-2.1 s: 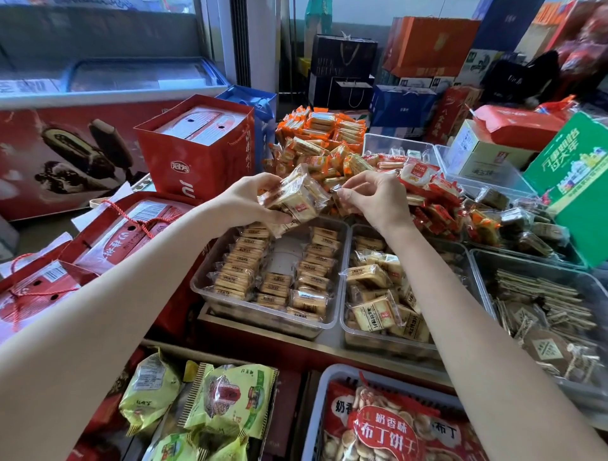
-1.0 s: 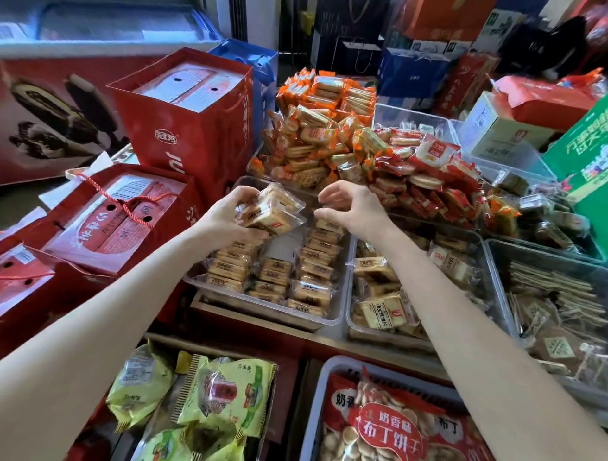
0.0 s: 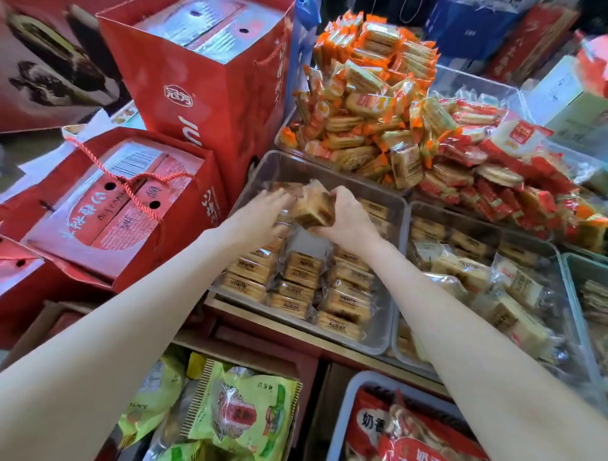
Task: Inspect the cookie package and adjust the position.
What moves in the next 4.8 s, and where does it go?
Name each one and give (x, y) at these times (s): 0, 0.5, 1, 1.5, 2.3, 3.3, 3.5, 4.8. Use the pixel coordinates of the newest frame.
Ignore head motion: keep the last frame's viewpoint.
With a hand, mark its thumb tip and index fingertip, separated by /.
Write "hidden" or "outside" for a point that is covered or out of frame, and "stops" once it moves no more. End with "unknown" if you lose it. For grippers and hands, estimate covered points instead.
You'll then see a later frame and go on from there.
bunch of clear-wrapped cookie packs: (310, 205) (311, 237) (309, 238) (305, 242) hidden (311, 244) stops
clear-wrapped cookie pack: (445, 285) (445, 285) (445, 285) (445, 285) (426, 285) (295, 290) (283, 299) (299, 307)
clear-wrapped cookie pack: (445, 348) (445, 348) (445, 348) (445, 348) (445, 348) (445, 348) (445, 348) (430, 332)
left hand: (287, 223)/(288, 187) (277, 248)/(273, 217) (278, 249)/(275, 216) (279, 248)/(274, 215) (342, 271)/(357, 234) (262, 283)/(261, 267) (262, 283)/(261, 267) (416, 340)/(413, 282)
right hand: (308, 229)/(326, 200) (321, 243)/(321, 213) (316, 254)/(324, 216) (311, 255)/(316, 230) (417, 297)/(449, 254) (299, 304)/(304, 262) (278, 287)/(282, 263) (441, 348)/(434, 298)

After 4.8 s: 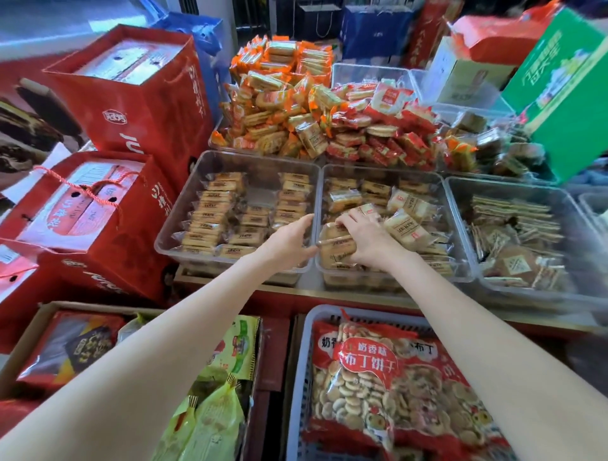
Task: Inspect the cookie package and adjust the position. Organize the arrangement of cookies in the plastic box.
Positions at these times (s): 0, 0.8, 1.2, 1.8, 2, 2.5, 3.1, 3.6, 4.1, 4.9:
clear-wrapped cookie pack: (336, 245) (237, 212) (230, 224) (251, 219) (251, 219) (251, 219) (251, 219) (251, 219) hidden hidden
bunch of clear-wrapped cookie packs: (407, 231) (407, 231) (407, 231) (407, 231) (407, 231) (389, 232) (379, 210) (377, 221) (311, 216) (258, 185)
left hand: (318, 246)/(313, 210) (238, 240)/(235, 252) (221, 237)/(218, 248) (221, 234)/(226, 228) (255, 232)/(263, 219) (337, 254)/(353, 228) (351, 263)/(362, 239) (351, 262)/(355, 234) (287, 222)/(293, 191) (238, 201)/(238, 185)
right hand: (347, 254)/(336, 221) (254, 216)/(225, 194) (240, 226)/(224, 203) (257, 235)/(253, 226) (317, 223)/(321, 206) (382, 246)/(400, 219) (380, 221)/(393, 195) (375, 234)/(384, 209) (307, 218)/(303, 200) (256, 200)/(263, 166)

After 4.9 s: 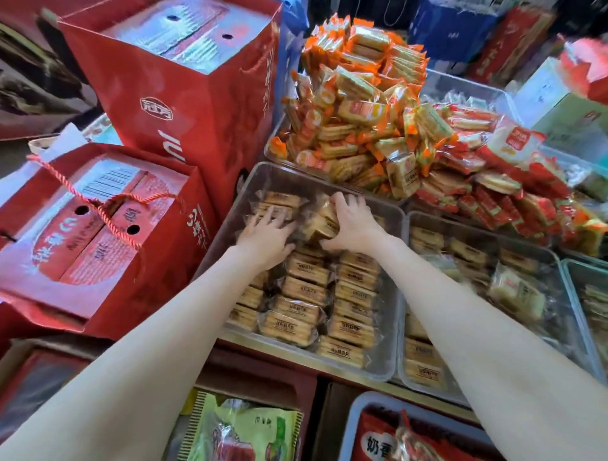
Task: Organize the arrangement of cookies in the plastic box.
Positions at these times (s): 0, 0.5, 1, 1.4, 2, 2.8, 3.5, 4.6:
bunch of clear-wrapped cookie packs: (321, 221) (312, 225) (310, 227) (309, 231) (315, 231) (315, 231) (315, 231) hidden
small stack of clear-wrapped cookie packs: (435, 267) (435, 267) (435, 267) (435, 267) (435, 267) (447, 255) (430, 266) (319, 232)
left hand: (294, 240)/(295, 214) (288, 240)/(290, 212) (288, 241)/(291, 214) (287, 241)/(291, 214) (280, 252)/(291, 228) (323, 297)/(337, 264) (316, 280)/(315, 243) (309, 280)/(316, 251)
right hand: (317, 243)/(333, 198) (314, 250)/(315, 206) (316, 250)/(312, 226) (317, 250)/(310, 221) (321, 258)/(311, 250) (454, 273)/(454, 240) (435, 286)/(438, 242) (379, 234)/(372, 221)

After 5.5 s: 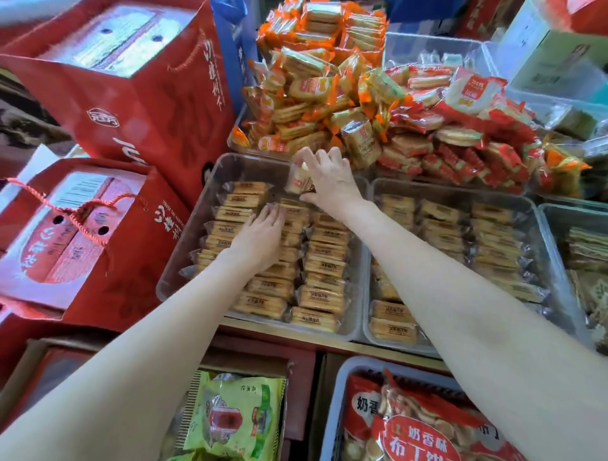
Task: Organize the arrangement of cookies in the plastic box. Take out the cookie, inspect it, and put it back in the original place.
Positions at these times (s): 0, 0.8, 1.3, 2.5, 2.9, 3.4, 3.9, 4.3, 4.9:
clear-wrapped cookie pack: (301, 177) (290, 195) (290, 195) hidden hidden hidden hidden hidden hidden
clear-wrapped cookie pack with red logo: hidden hidden (330, 207) (327, 162) (348, 187) (384, 221) (446, 242) (496, 280) (468, 298)
clear-wrapped cookie pack with red logo: hidden hidden hidden (344, 229) (370, 250) (408, 288) (492, 328) (525, 360) hidden
left hand: (275, 238)/(282, 199) (284, 234)/(284, 205) (281, 234)/(282, 205) (319, 191)/(310, 153) (327, 223)/(315, 178) (353, 205)/(352, 193) (403, 210)/(421, 180) (463, 327)/(469, 260) (488, 395)/(411, 182)
right hand: (302, 189)/(302, 150) (334, 183)/(336, 175) (323, 203)/(324, 179) (326, 222)/(344, 144) (352, 258)/(370, 165) (377, 287)/(398, 169) (452, 315)/(491, 184) (486, 347)/(508, 176) outside/(562, 161)

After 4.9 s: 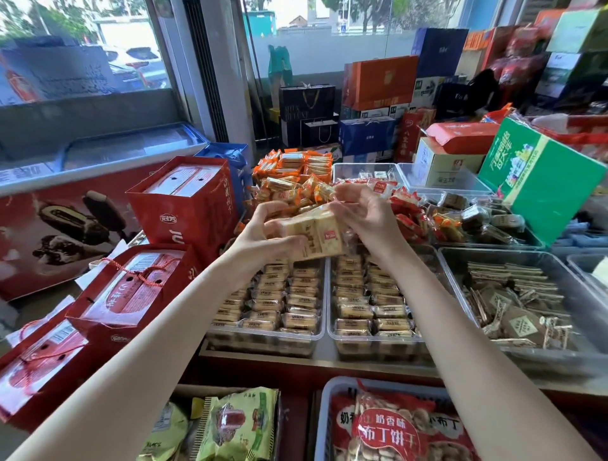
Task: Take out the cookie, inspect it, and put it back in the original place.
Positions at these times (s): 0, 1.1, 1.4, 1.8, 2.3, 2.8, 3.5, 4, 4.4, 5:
clear-wrapped cookie pack with red logo: (312, 233) (294, 297) (294, 289) (290, 274) (282, 267) (279, 271) (279, 280) (246, 302) (237, 299) (237, 299)
left hand: (310, 246)/(296, 208) (279, 299)/(279, 289) (279, 294)/(281, 285) (274, 280)/(278, 269) (267, 272)/(270, 259) (264, 280)/(266, 269) (259, 271)/(264, 269) (230, 304)/(230, 298) (255, 394)/(265, 386) (269, 444)/(282, 420)
right hand: (328, 205)/(331, 198) (307, 294)/(302, 285) (306, 293)/(306, 282) (311, 274)/(311, 272) (298, 267)/(298, 265) (302, 258)/(301, 258) (302, 258)/(302, 261) (309, 317)/(302, 316) (283, 442)/(286, 431) (307, 454)/(295, 448)

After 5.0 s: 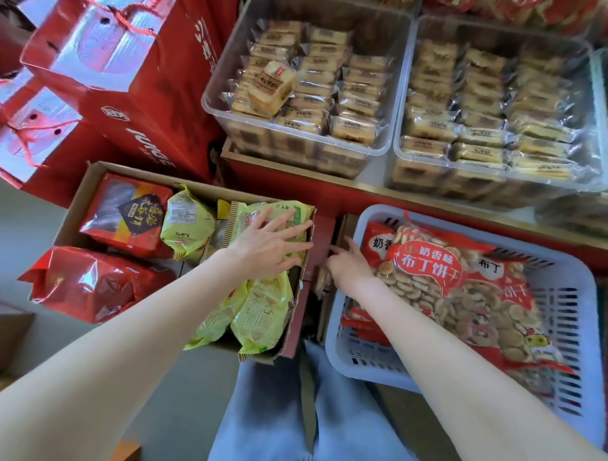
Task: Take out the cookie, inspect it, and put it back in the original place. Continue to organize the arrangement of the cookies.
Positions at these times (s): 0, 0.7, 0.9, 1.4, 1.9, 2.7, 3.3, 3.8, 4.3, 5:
clear-wrapped cookie pack with red logo: (271, 87) (271, 87) (271, 87) (271, 87) (271, 87) (287, 56) (287, 39) (287, 39) (287, 39) hidden
clear-wrapped cookie pack with red logo: (323, 279) (391, 67) (359, 35) (339, 16) (317, 35) hidden hidden hidden hidden hidden
bunch of clear-wrapped cookie packs: hidden hidden hidden hidden hidden (363, 65) outside outside outside outside
left hand: (303, 255)/(317, 237) (364, 112)/(364, 91) (365, 83)/(364, 16) (331, 45)/(325, 27) (289, 37)/(297, 29) (303, 109)/(305, 89) outside outside outside outside
right hand: (335, 267)/(323, 260) (410, 35)/(403, 30) outside (348, 16)/(353, 31) (339, 40)/(339, 49) (367, 74)/(369, 51) outside outside outside outside

